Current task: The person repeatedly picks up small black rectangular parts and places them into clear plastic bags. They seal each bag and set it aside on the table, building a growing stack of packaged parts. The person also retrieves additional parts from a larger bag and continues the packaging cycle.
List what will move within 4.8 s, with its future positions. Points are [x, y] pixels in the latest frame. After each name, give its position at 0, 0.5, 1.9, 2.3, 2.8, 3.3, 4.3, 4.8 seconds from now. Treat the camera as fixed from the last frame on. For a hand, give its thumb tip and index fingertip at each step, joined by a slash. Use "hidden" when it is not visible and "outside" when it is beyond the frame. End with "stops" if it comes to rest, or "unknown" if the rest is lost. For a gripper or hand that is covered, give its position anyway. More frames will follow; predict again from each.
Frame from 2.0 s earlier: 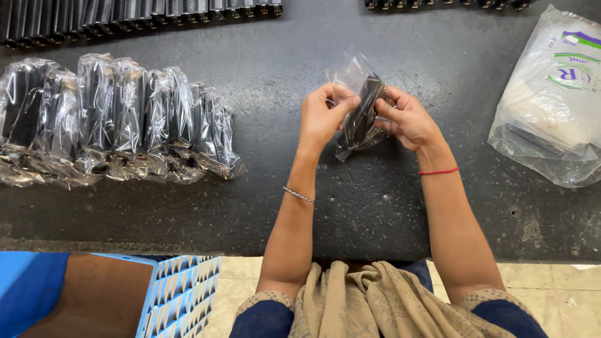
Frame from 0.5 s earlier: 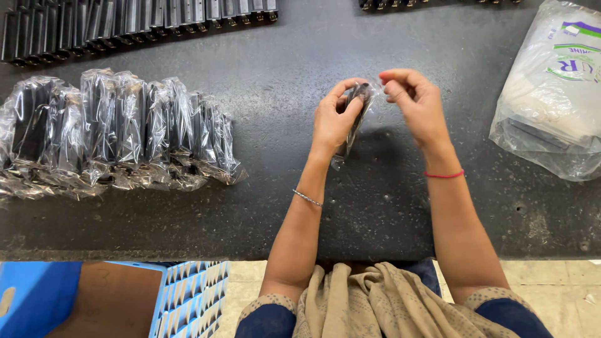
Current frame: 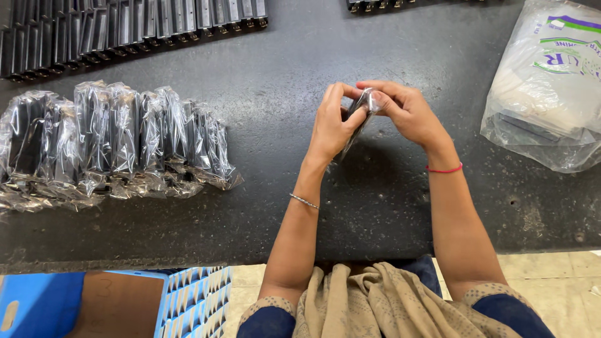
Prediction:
black rectangular part in clear bag: [355, 122] [367, 122] [373, 120] [368, 119] [365, 95] [336, 98] hidden hidden
left hand: [367, 105]/[356, 96] [379, 106]/[380, 90] [383, 107]/[380, 88] [382, 103]/[374, 87] [374, 89]/[355, 71] [346, 101]/[330, 74] [38, 147]/outside [85, 138]/[36, 143]
right hand: [375, 95]/[363, 86] [386, 84]/[378, 84] [388, 89]/[383, 83] [388, 85]/[380, 82] [375, 84]/[373, 74] [371, 81]/[370, 65] [364, 83]/[356, 82] [376, 108]/[365, 106]

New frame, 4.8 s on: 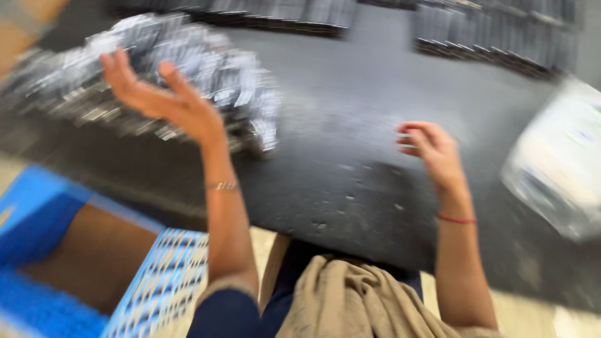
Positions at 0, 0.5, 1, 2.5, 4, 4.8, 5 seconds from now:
black rectangular part: [424, 30] [424, 30] [424, 30] [381, 117] stops
black rectangular part: [439, 32] [439, 32] [439, 32] [395, 121] [395, 126] stops
black rectangular part: [454, 35] [454, 35] [454, 35] [408, 125] stops
black rectangular part: [470, 38] [470, 38] [470, 38] [423, 129] [424, 135] stops
left hand: [176, 70]/[137, 61] [398, 114]/[389, 94] [380, 92]/[375, 79] [359, 74]/[361, 72] [361, 75]/[363, 73] [534, 190]/[554, 177] [533, 192]/[565, 170]
right hand: [414, 133]/[404, 128] [486, 215]/[480, 209] [407, 75]/[425, 50] [379, 168]/[383, 148] [572, 183]/[578, 181] [562, 187]/[566, 184] [504, 213]/[502, 213]

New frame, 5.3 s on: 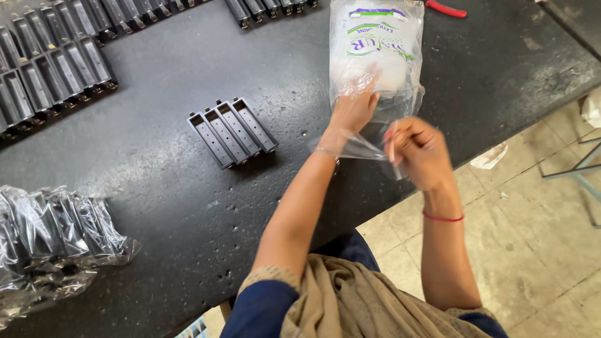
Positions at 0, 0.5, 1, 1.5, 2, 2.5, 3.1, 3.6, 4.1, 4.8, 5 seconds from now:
small clear plastic bag: [362, 148] [292, 196] [229, 189] [239, 180] [241, 194] [229, 163] [217, 207] [231, 111] [227, 113] [159, 159] [150, 147]
left hand: [378, 95]/[380, 65] [198, 117]/[245, 120] [195, 140]/[198, 134] [194, 132]/[200, 135] [187, 127]/[200, 137] [151, 130]/[164, 148] [186, 129]/[199, 153] [266, 156]/[272, 159] [173, 138]/[183, 128] [155, 149]/[102, 134] [207, 169]/[170, 126]
right hand: [391, 137]/[388, 137] [283, 126]/[283, 126] [212, 137]/[211, 133] [214, 127]/[223, 134] [222, 123]/[221, 134] [226, 124]/[227, 133] [225, 169]/[218, 171] [223, 110]/[224, 73] [202, 152]/[195, 96] [197, 200]/[175, 140] [207, 173]/[179, 132]

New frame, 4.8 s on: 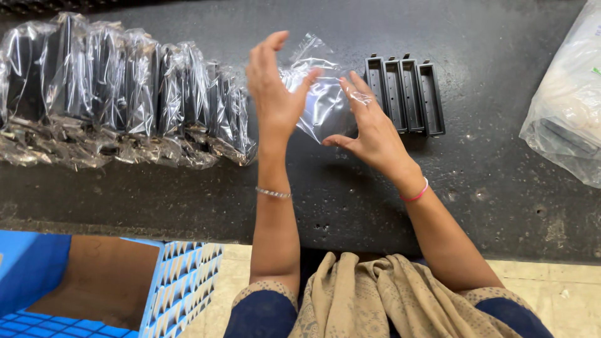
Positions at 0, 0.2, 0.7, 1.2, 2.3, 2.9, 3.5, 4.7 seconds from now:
black rectangular part: [377, 92] [377, 92] [376, 93] [381, 87] [339, 89] [336, 85] [321, 107] [334, 125]
small clear plastic bag: [317, 89] [316, 72] [294, 73] [294, 65] [337, 85] [338, 87] [317, 98] [332, 119]
left hand: [319, 77]/[289, 38] [351, 121]/[351, 62] [296, 86]/[291, 50] [317, 67]/[315, 53] [380, 105]/[370, 83] [314, 89]/[337, 79] [331, 98]/[321, 97] [330, 84]/[325, 82]
right hand: [326, 146]/[344, 79] [346, 125]/[352, 72] [361, 120]/[376, 104] [408, 90]/[406, 95] [376, 101]/[357, 100] [357, 119]/[349, 107] [383, 90]/[380, 81] [353, 105]/[354, 88]

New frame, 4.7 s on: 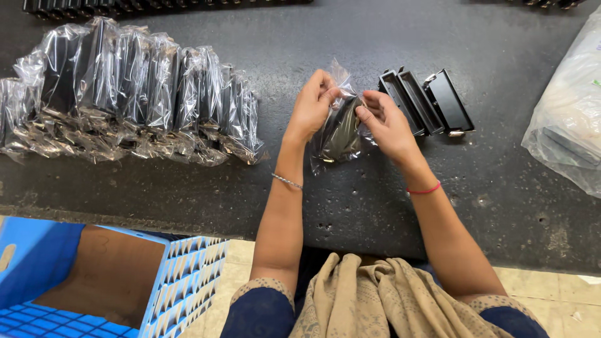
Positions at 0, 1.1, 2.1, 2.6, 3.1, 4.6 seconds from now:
black rectangular part: [340, 130] [353, 128] [364, 123] [365, 118] [370, 113] [382, 110]
small clear plastic bag: [338, 124] [352, 123] [364, 121] [366, 116] [372, 111] [384, 108]
left hand: [337, 90]/[333, 89] [357, 97]/[353, 90] [376, 97]/[381, 75] [373, 93]/[371, 81] [383, 98]/[378, 82] [386, 100]/[392, 87]
right hand: [359, 110]/[361, 95] [368, 112]/[364, 97] [380, 108]/[385, 84] [387, 93]/[389, 92] [388, 96]/[408, 81] [405, 94]/[395, 85]

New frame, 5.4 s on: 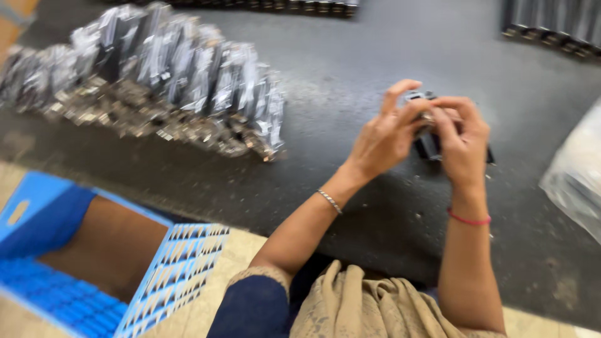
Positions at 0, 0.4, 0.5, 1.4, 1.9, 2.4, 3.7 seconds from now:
black rectangular part: [413, 130] [410, 118] [404, 117] [266, 128] [281, 131] stops
black rectangular part: hidden hidden hidden [418, 127] [417, 128] [437, 125] [428, 121]
black rectangular part: hidden hidden hidden [436, 130] [436, 130] [457, 122] [449, 121]
black rectangular part: [477, 139] [477, 139] [477, 139] [477, 139] [457, 133] [475, 124] [475, 120]
small clear plastic bag: [413, 130] [410, 118] [404, 117] [266, 128] [280, 133] stops
left hand: [422, 121]/[427, 104] [420, 113]/[420, 96] [414, 112]/[414, 96] [288, 103]/[287, 91] [424, 125]/[399, 88] [431, 119]/[424, 86] [421, 115]/[409, 82]
right hand: [436, 109]/[435, 105] [429, 106]/[427, 104] [423, 106]/[422, 101] [527, 105]/[525, 100] [463, 138]/[472, 134] [465, 127]/[474, 125] [579, 204]/[579, 196]

